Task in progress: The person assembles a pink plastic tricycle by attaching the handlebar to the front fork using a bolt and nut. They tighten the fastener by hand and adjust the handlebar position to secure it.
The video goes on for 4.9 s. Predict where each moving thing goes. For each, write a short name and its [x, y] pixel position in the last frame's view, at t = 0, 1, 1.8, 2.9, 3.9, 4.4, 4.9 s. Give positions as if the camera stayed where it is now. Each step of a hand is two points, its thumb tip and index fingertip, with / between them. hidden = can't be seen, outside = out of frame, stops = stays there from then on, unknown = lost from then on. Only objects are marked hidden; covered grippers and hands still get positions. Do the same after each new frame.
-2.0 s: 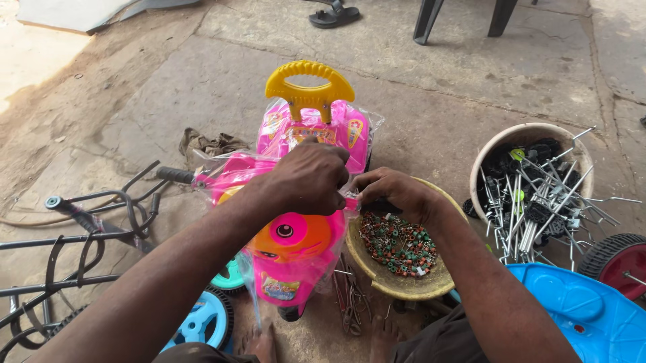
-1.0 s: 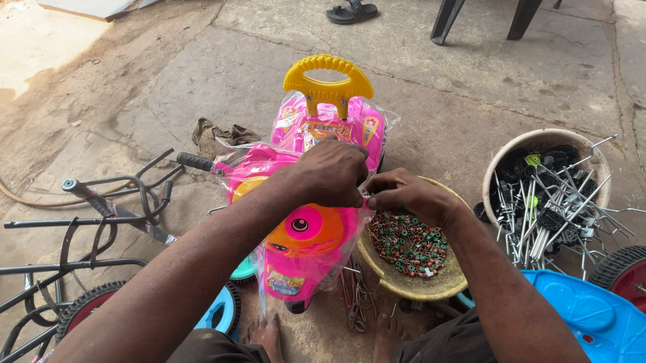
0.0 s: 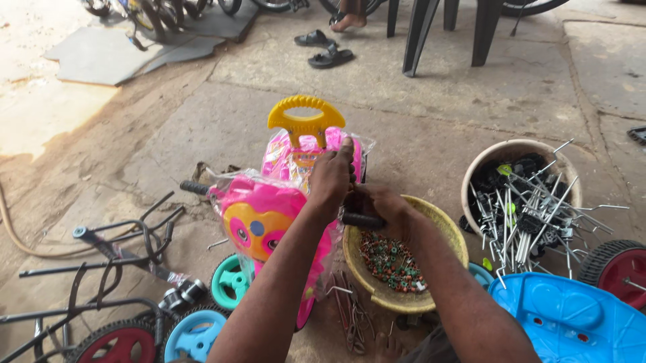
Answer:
pink plastic tricycle with cat face: [291, 202] [292, 198] [299, 204] stops
left hand: [348, 134]/[351, 162] [338, 216]/[332, 199] [347, 234]/[345, 228] [343, 230]/[344, 224] [341, 230]/[345, 224] [342, 232]/[345, 225] [348, 231]/[354, 224]
right hand: [344, 175]/[329, 190] [357, 211]/[344, 206] [383, 244]/[367, 231] [386, 240]/[389, 232] [357, 211]/[346, 221] [370, 211]/[361, 215] [383, 214]/[371, 213]

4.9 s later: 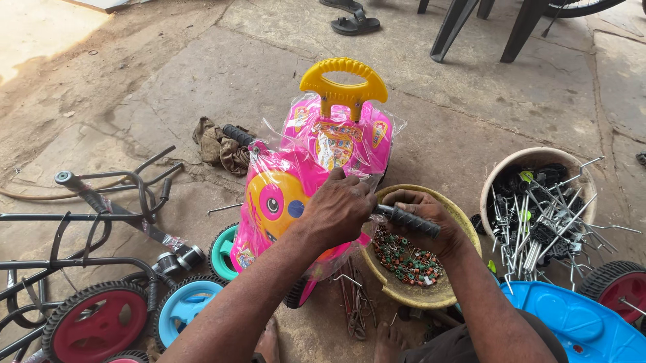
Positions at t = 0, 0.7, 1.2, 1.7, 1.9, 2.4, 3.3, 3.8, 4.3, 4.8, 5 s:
pink plastic tricycle with cat face: [313, 176] [314, 176] [315, 174] [309, 178] [310, 174] [318, 177] [321, 175] [319, 172] [326, 174] stops
left hand: [358, 212]/[364, 205] [363, 209]/[368, 204] [359, 210]/[366, 201] [338, 226]/[343, 213] [334, 218]/[331, 219] [363, 198]/[349, 187] [359, 204]/[353, 184] [377, 197]/[372, 189] [378, 202]/[375, 199] [382, 202]/[379, 198] [382, 197]/[380, 195]
right hand: [398, 198]/[384, 196] [394, 199]/[383, 195] [394, 204]/[383, 204] [394, 215]/[382, 209] [380, 226]/[370, 213] [377, 226]/[373, 215] [381, 222]/[364, 205] [393, 216]/[387, 207] [400, 215]/[393, 204] stops

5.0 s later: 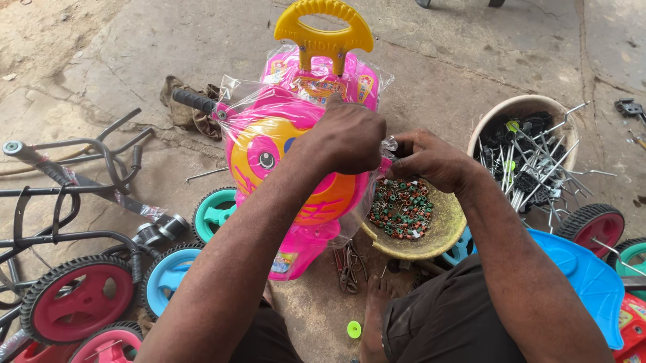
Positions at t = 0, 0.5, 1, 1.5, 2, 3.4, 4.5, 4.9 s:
pink plastic tricycle with cat face: [303, 133] [301, 136] [294, 132] [285, 130] [285, 128] [280, 142] [286, 151] [290, 152]
left hand: [363, 154]/[361, 153] [364, 152]/[363, 150] [363, 157]/[373, 108] [272, 209]/[241, 210] [277, 196]/[266, 206] [331, 153]/[330, 146] [340, 141]/[343, 145] [344, 139]/[344, 142]
right hand: [387, 172]/[376, 163] [388, 173]/[377, 166] [367, 164]/[367, 157] [342, 147]/[336, 138] [339, 146]/[336, 145] [334, 153]/[328, 148] [413, 130]/[403, 143] [354, 237]/[341, 233]

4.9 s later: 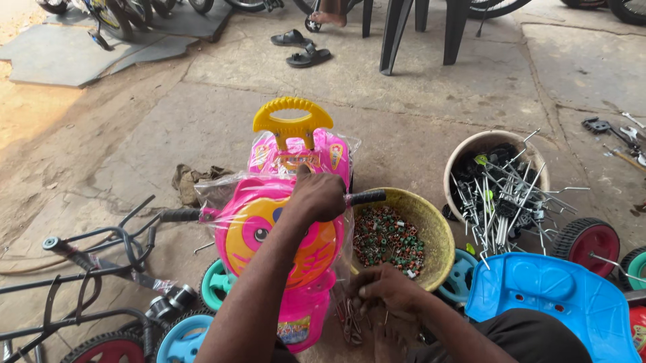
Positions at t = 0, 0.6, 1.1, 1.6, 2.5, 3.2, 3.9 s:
left hand: [333, 201]/[335, 204] [341, 206]/[337, 207] [347, 204]/[346, 200] [356, 206]/[346, 201] [347, 197]/[342, 198] [347, 204]/[343, 201] [343, 202]/[342, 202]
right hand: [358, 292]/[344, 290] [360, 217]/[355, 207] [358, 199]/[361, 196] [354, 214]/[355, 199] [383, 255]/[378, 244] [352, 213]/[346, 201] [351, 212]/[353, 205]

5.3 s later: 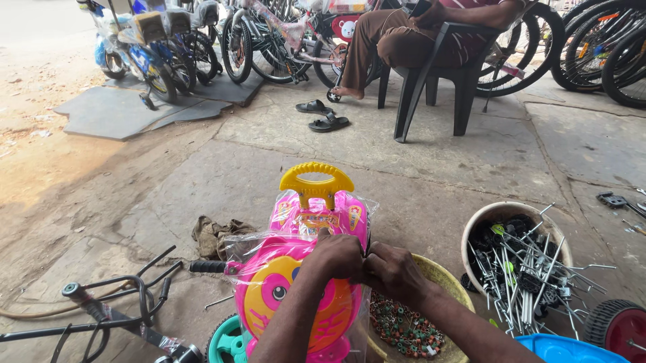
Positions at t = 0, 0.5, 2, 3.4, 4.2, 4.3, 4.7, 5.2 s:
pink plastic tricycle with cat face: [303, 270] [304, 271] [310, 268] stops
left hand: [358, 274]/[351, 267] [361, 271]/[356, 264] [363, 275]/[360, 261] [371, 268]/[366, 259] stops
right hand: [355, 279]/[366, 266] [364, 280]/[362, 272] [362, 280]/[376, 267] [376, 276]/[374, 269] [370, 272]/[377, 268] [368, 272]/[377, 263] [382, 274]/[373, 266] [374, 276]/[370, 266]

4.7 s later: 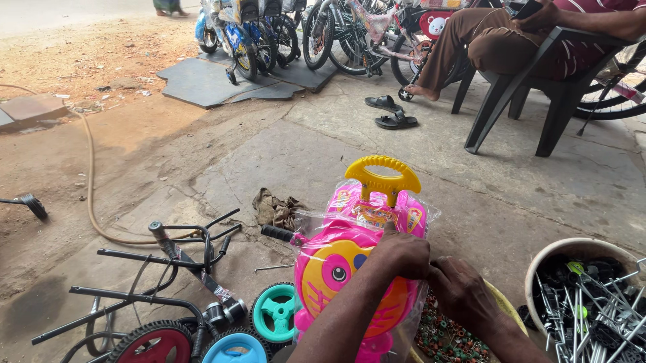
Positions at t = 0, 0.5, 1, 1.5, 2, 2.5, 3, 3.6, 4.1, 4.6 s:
pink plastic tricycle with cat face: [363, 259] [360, 258] [358, 258] [353, 253] [356, 249] [355, 254] [359, 260] [354, 243] [360, 227] [355, 248]
left hand: [428, 273]/[415, 263] [423, 272]/[414, 265] [418, 265]/[417, 253] [297, 257]/[282, 239] [336, 311]/[327, 284] [295, 306]/[290, 293] [330, 304]/[324, 287] [332, 272]/[329, 266] [346, 266]/[347, 261] [330, 304]/[330, 284]
right hand: [434, 281]/[427, 270] [426, 280]/[424, 270] [419, 275]/[427, 263] [435, 245]/[450, 224] [388, 305]/[389, 295] [397, 321]/[401, 323] outside/[407, 354] outside/[356, 332] [362, 348]/[375, 317] outside/[368, 357]

